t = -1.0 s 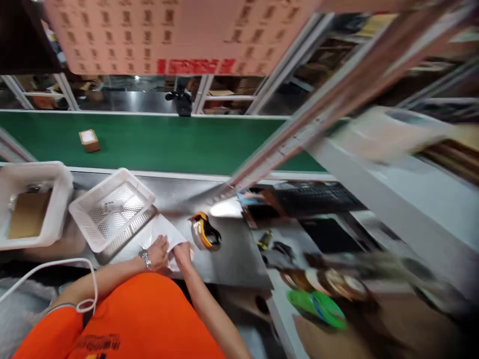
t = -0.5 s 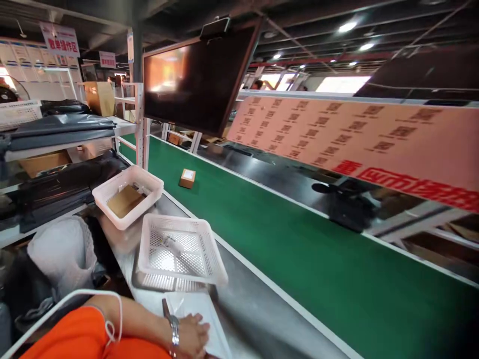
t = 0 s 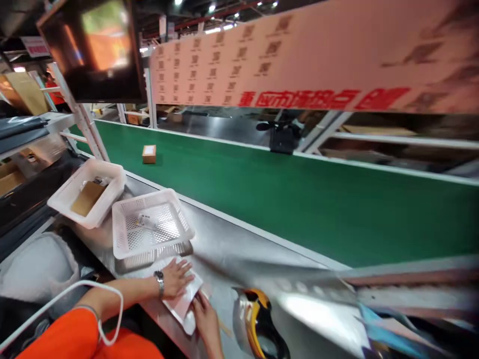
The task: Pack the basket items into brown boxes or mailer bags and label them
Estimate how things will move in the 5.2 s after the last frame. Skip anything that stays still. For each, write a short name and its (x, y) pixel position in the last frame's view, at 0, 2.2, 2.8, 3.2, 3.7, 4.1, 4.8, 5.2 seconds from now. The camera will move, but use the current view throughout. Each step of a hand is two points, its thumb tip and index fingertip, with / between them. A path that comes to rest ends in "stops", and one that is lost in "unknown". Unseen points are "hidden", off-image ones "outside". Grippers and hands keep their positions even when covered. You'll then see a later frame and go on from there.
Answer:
white plastic mailer bag: (182, 295) (180, 290) (181, 293) (177, 287) (172, 277) (174, 281) (176, 285) (177, 283)
left hand: (187, 294)/(194, 277) (180, 326)/(199, 280) (189, 322)/(204, 285) (187, 315)/(202, 283) (178, 301)/(198, 275) (177, 299)/(195, 271) (199, 306)/(205, 284) (202, 309)/(205, 281)

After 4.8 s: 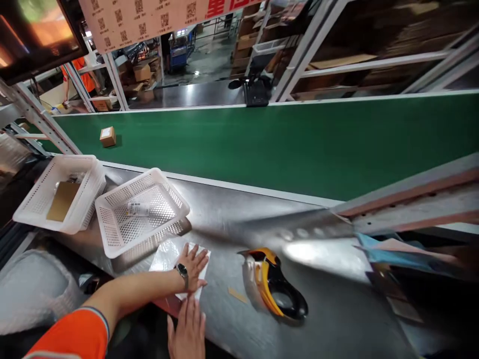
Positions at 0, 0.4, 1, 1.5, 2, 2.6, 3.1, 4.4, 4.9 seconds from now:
white shipping label: (139, 209) (139, 209) (139, 209) (143, 219) (167, 273) (222, 358) outside outside outside
left hand: (208, 282)/(209, 257) (211, 285)/(208, 254) (127, 219)/(132, 214) (138, 219)/(138, 216) (152, 257)/(162, 259) outside outside outside outside
right hand: (171, 315)/(185, 297) (172, 317)/(184, 298) (183, 269)/(191, 254) (184, 268)/(199, 264) (191, 281)/(185, 285) outside outside unknown

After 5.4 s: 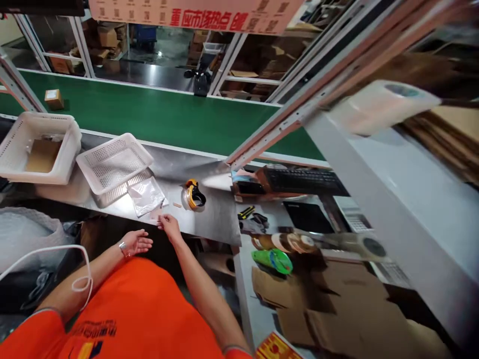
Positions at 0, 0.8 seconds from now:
white shipping label: (156, 212) (151, 196)
right hand: (156, 215)/(159, 219) (154, 197)/(155, 197)

